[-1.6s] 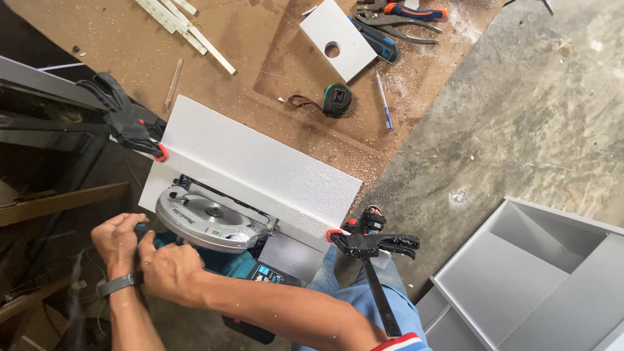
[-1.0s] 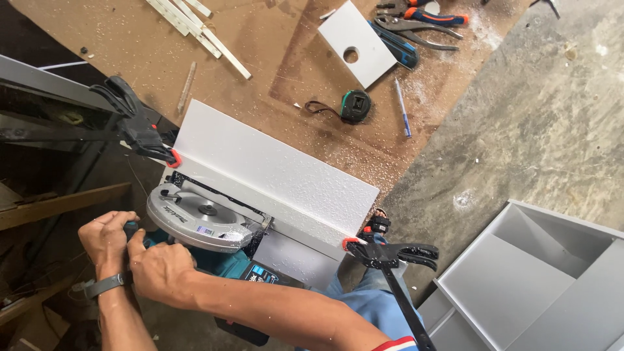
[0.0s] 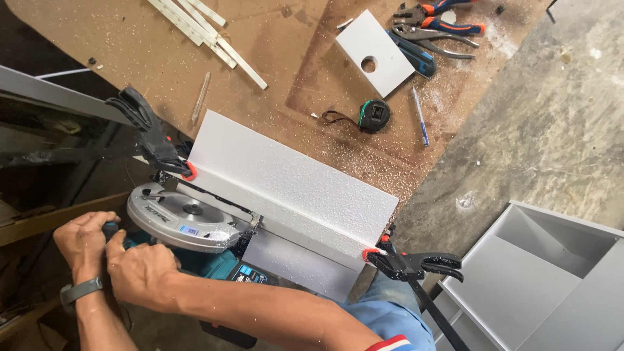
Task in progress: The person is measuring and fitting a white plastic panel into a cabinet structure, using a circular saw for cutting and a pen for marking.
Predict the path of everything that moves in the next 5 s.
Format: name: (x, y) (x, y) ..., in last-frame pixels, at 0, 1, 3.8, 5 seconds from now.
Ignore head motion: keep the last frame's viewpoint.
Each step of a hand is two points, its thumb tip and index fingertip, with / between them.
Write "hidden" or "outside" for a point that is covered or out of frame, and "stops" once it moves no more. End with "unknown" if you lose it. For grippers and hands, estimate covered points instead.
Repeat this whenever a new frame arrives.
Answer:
teal and silver circular saw: (193, 236) (157, 207) outside outside
loop of white edge banding: hidden outside outside (400, 31)
left hand: (107, 214)/(114, 216) (62, 184)/(68, 189) (389, 322)/(368, 321) (374, 308)/(371, 307)
right hand: (122, 273)/(125, 230) (71, 239)/(78, 199) outside outside

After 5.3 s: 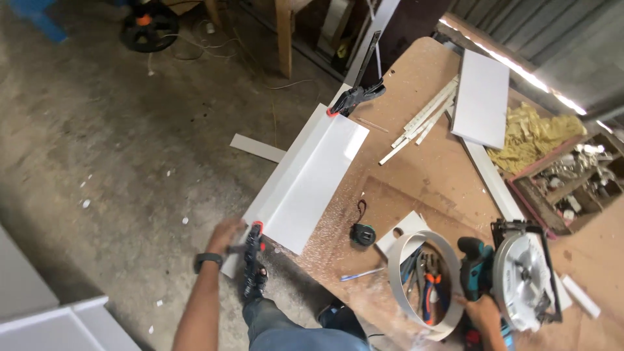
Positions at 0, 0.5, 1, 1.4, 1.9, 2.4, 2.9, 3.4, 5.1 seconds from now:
teal and silver circular saw: (509, 281) (486, 264) stops
white hollow plastic panel: (307, 178) (307, 178) (304, 181) (303, 180) (307, 178) (299, 190) (294, 197) (287, 196) (333, 165)
long white straightedge strip: (291, 175) (290, 175) (287, 179) (287, 179) (288, 179) (287, 182) (280, 187) (276, 184) (327, 190)
black bar clamp with red pads: (253, 253) (253, 253) (251, 254) (255, 253) (328, 299) (388, 189) (394, 166) stops
black bar clamp with red pads: (355, 97) (355, 97) (355, 97) (355, 97) (355, 97) (355, 97) (355, 97) (327, 107) (437, 154)
loop of white edge banding: (425, 283) (420, 263) stops
left hand: (240, 224)/(238, 219) (269, 221)/(263, 214) (267, 224)/(265, 221) (267, 224)/(265, 221) (269, 223)/(265, 219) (257, 236)/(254, 232) (242, 246)/(240, 245) (238, 251)/(235, 247) (308, 228)/(301, 218)
right hand: (455, 297)/(473, 298) (291, 283)/(309, 258) (246, 270)/(260, 249) (257, 264)/(267, 247) (331, 316)/(340, 304) (376, 208)/(402, 190) (360, 97)/(350, 117) (334, 103)/(331, 106) (305, 231)/(320, 220)

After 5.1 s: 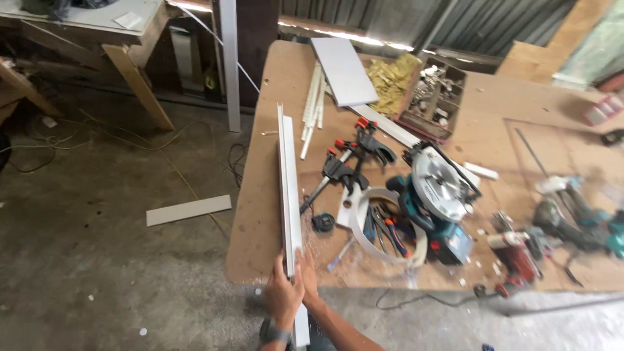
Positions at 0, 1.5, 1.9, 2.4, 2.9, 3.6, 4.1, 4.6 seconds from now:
white hollow plastic panel: (289, 195) outside outside hidden outside hidden outside outside
right hand: (291, 267)/(299, 249) outside outside outside outside outside outside outside

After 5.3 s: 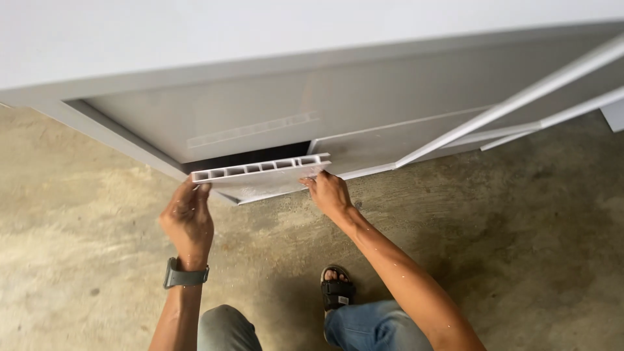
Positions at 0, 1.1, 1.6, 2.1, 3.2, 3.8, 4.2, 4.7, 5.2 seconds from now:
white hollow plastic panel: (265, 179) (263, 168) (274, 156) (271, 155) (277, 161) (276, 163) (272, 158) (274, 153) (276, 161)
left hand: (208, 185)/(203, 175) (209, 164)/(212, 159) (221, 157)/(223, 153) (219, 157)/(222, 159) (233, 155)/(235, 156) (230, 153)/(234, 153) (223, 153)/(229, 148) (228, 168)/(234, 148) (225, 160)/(224, 165)
right hand: (311, 179)/(315, 180) (302, 167)/(302, 163) (297, 165)/(317, 155) (292, 159)/(309, 155) (306, 157)/(319, 150) (309, 152)/(315, 150) (307, 148)/(312, 147) (315, 145)/(319, 145) (320, 148)/(322, 150)

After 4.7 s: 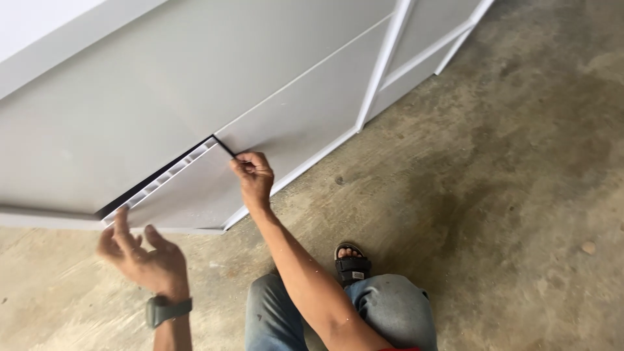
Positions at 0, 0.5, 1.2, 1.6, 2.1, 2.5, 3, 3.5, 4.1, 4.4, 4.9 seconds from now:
left hand: (140, 233)/(125, 213) (128, 228)/(128, 234) (119, 232)/(121, 237) (118, 227)/(120, 231) (110, 223)/(111, 229) (104, 224)/(108, 229) (105, 222)/(109, 225) (110, 222)/(99, 219) (104, 217)/(109, 212) (106, 214)/(112, 213) (112, 222)/(106, 218)
right hand: (230, 161)/(235, 159) (235, 163)/(238, 163) (231, 159)/(233, 163) (231, 155)/(233, 158) (227, 149)/(229, 153) (223, 149)/(224, 154) (224, 148)/(226, 151) (223, 158)/(227, 156) (226, 162)/(234, 156) (223, 167)/(233, 161) (231, 168)/(240, 160)

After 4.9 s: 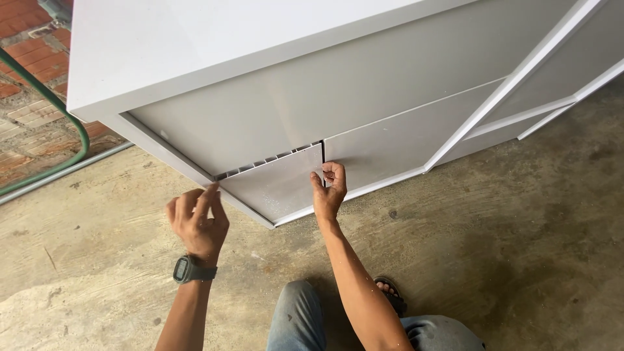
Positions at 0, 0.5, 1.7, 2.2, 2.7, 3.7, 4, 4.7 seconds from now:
white hollow plastic panel: (275, 183) (275, 183) (281, 182) (279, 173) (279, 167) (280, 160) stops
left hand: (210, 190)/(209, 186) (220, 181)/(220, 178) (255, 212)/(246, 194) (225, 177)/(222, 164) (220, 163)/(218, 165) (215, 158)/(219, 159) stops
right hand: (311, 172)/(322, 167) (311, 175)/(322, 169) (312, 168)/(327, 164) (316, 165)/(325, 159) (325, 156)/(328, 153) (339, 127)/(342, 130) (334, 128)/(340, 131) (332, 129)/(338, 132)

